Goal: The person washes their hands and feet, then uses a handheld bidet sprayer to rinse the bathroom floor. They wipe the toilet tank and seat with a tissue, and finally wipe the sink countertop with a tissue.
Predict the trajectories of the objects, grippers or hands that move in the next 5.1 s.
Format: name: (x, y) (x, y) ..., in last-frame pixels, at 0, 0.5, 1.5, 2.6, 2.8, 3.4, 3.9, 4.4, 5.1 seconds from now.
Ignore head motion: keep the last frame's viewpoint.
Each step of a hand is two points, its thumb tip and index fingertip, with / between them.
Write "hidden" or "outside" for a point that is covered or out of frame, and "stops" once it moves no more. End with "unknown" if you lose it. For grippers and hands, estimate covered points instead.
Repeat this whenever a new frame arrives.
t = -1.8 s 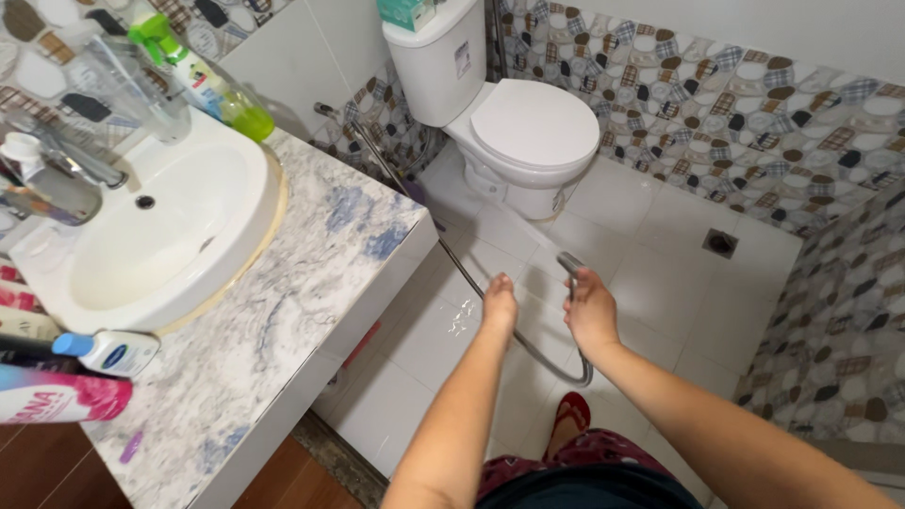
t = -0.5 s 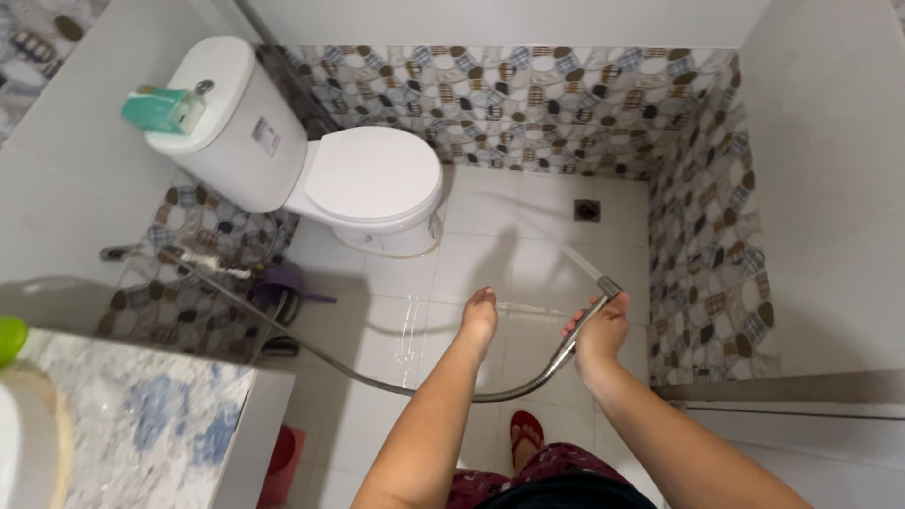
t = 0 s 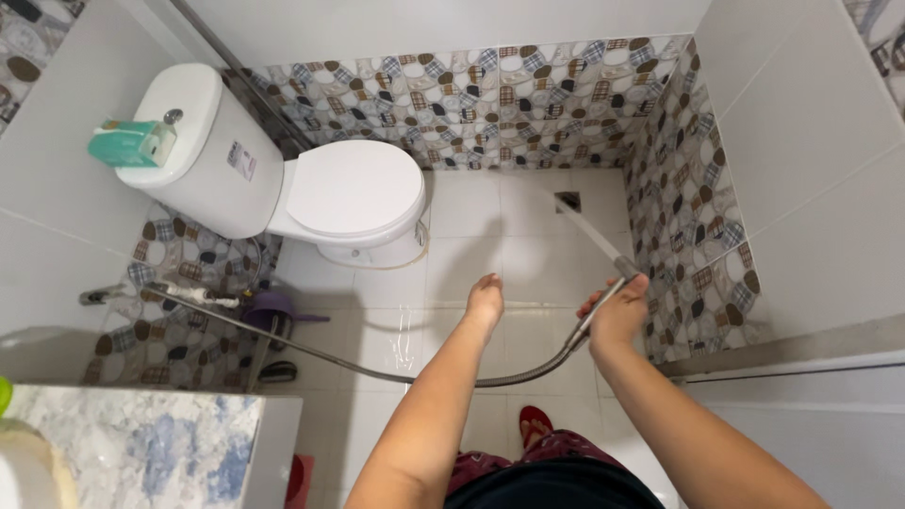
chrome handheld bidet sprayer: (618, 283) (662, 315) (702, 326) (644, 312) (581, 301) (188, 311) outside outside outside
left hand: (497, 278)/(496, 277) (525, 274)/(526, 272) (571, 276)/(571, 276) (529, 270)/(529, 271) (474, 272)/(476, 271) (181, 344)/(174, 335) (121, 338)/(113, 331) (80, 354)/(70, 353) (93, 356)/(88, 366)
right hand: (645, 278)/(605, 289) (694, 311)/(649, 314) (743, 329)/(691, 325) (686, 288)/(657, 292) (571, 277)/(577, 279) (206, 330)/(215, 309) (60, 327)/(54, 306) (51, 335)/(24, 327) (45, 295)/(21, 294)

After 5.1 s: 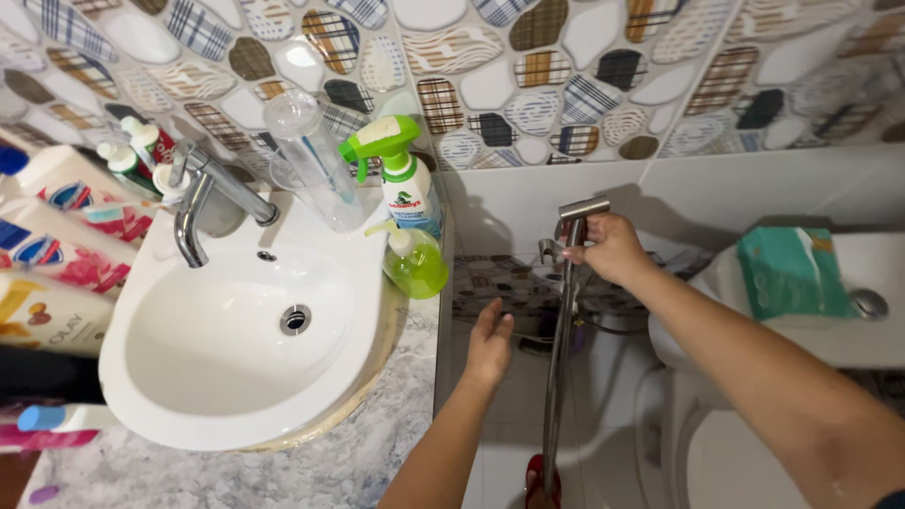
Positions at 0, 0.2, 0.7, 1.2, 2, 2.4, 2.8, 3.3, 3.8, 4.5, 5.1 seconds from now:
chrome handheld bidet sprayer: (578, 223) (561, 224) (546, 222) (565, 229) stops
white tissue wad: hidden hidden hidden hidden (795, 249) (875, 235) (816, 277) (820, 252) outside (859, 472) outside
left hand: (509, 318)/(499, 300) (511, 321)/(502, 304) (515, 321)/(507, 307) (535, 312)/(526, 298) (750, 339)/(710, 274) (789, 328)/(744, 251) (793, 334)/(746, 253) (786, 328)/(746, 256) (853, 274)/(820, 260) (859, 448)/(816, 413) (903, 425)/(876, 398)
right hand: (567, 254)/(566, 234) (550, 250)/(551, 231) (539, 245)/(550, 237) (571, 275)/(580, 251) (794, 235)/(816, 239) outside (787, 250)/(816, 238) (833, 219)/(853, 219) outside (894, 473)/(901, 446) outside

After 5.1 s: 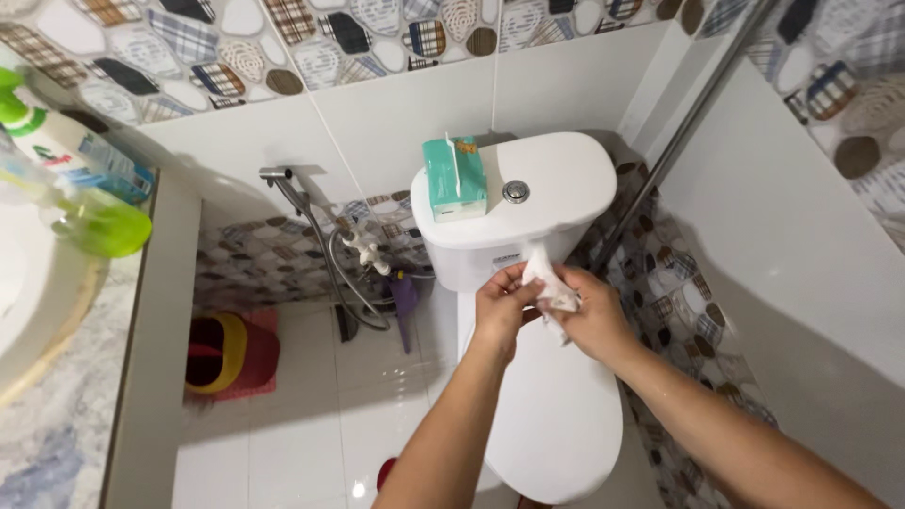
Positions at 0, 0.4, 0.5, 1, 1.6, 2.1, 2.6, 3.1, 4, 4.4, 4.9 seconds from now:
white tissue wad: (550, 287) (598, 153) (586, 153) (472, 247) (524, 230) (555, 188) (527, 298) (500, 344) (546, 440) (540, 316) (631, 478)
left hand: (533, 283)/(526, 269) (516, 337)/(488, 311) (510, 347)/(484, 324) (502, 360)/(477, 341) (492, 358)/(469, 339) (496, 333)/(474, 314) (450, 336)/(442, 319) (440, 392)/(438, 375) (468, 431)/(466, 415) (496, 438)/(492, 422) (517, 443)/(511, 426)
right hand: (544, 305)/(548, 279) (601, 166)/(611, 151) (589, 167)/(600, 147) (513, 261)/(491, 242) (541, 247)/(534, 236) (576, 208)/(561, 191) (554, 305)/(539, 295) (509, 348)/(508, 345) (556, 438)/(544, 438) (565, 330)/(548, 316) (629, 483)/(614, 485)

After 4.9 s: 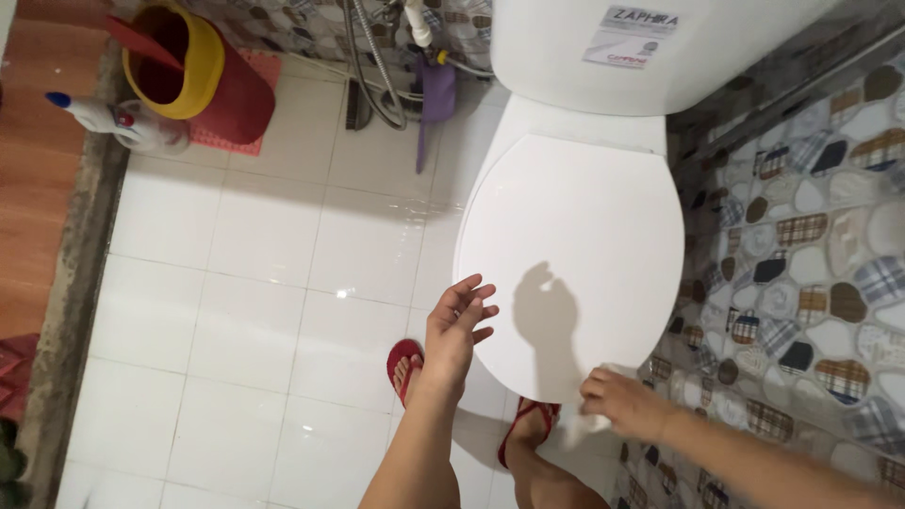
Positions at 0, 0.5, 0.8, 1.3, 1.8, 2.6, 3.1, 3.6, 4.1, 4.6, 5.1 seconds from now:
white tissue wad: (594, 403) (615, 218) (626, 377) (649, 298) (562, 202) (639, 292) (688, 350) (630, 254) (633, 233) (655, 224) (551, 259)
left hand: (477, 302)/(480, 281) (479, 316)/(483, 295) (494, 322)/(496, 301) (462, 331)/(465, 310) (411, 330)/(414, 308) (386, 348)/(390, 326) (460, 354)/(459, 328) (577, 253)/(566, 215) (573, 253)/(562, 216) (554, 278)/(546, 247) (493, 292)/(481, 257)
right hand: (588, 407)/(570, 400) (632, 244)/(631, 247) (654, 380)/(626, 372) (664, 338)/(655, 314) (581, 205)/(584, 212) (497, 371)/(499, 363) (720, 357)/(712, 347) (633, 281)/(621, 274) (663, 257)/(651, 242) (665, 264)/(657, 249) (554, 285)/(558, 265)

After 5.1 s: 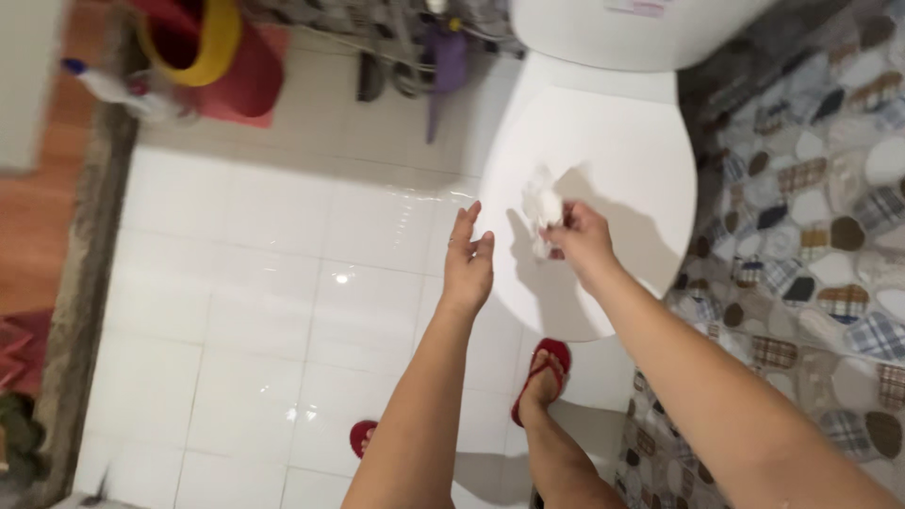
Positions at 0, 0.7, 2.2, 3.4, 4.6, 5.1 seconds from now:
white tissue wad: (543, 209) (150, 277) (168, 23) hidden hidden hidden
left hand: (489, 236)/(477, 205) (64, 361)/(104, 338) (94, 122)/(80, 102) unknown
right hand: (546, 232)/(550, 215) (147, 308)/(136, 293) (198, 22)/(186, 2) unknown

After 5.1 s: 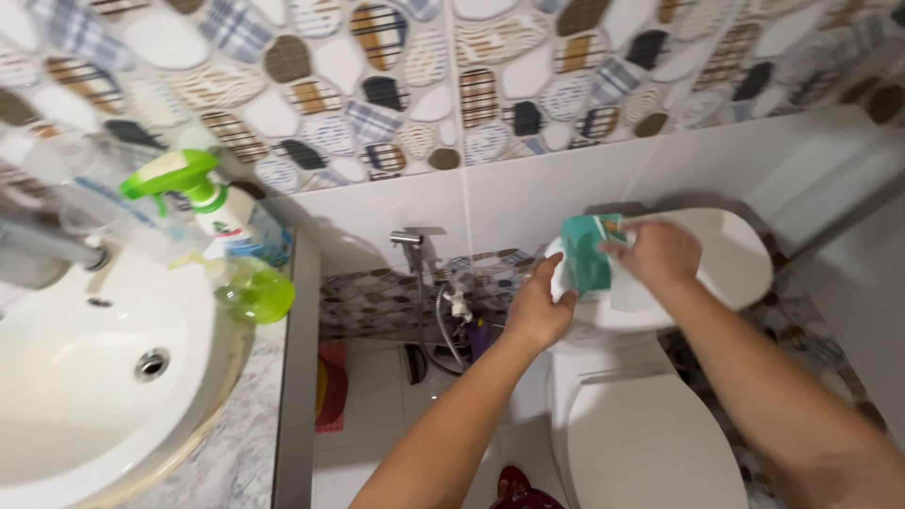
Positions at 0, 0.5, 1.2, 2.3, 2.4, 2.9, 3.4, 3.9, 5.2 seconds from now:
white tissue wad: (626, 276) (641, 258) (575, 102) (220, 502) (232, 501) (261, 392) (286, 300) (269, 451) outside
left hand: (572, 295)/(555, 257) (523, 292)/(501, 252) (448, 300)/(416, 270) (189, 486)/(142, 467) (149, 504)/(114, 485) outside/(94, 508) (154, 464)/(177, 427) (113, 498)/(143, 464) outside
right hand: (604, 250)/(631, 227) (628, 222)/(652, 229) (572, 151)/(590, 131) outside/(206, 499) outside/(221, 479) outside (313, 316)/(292, 300) (286, 495)/(260, 448) outside

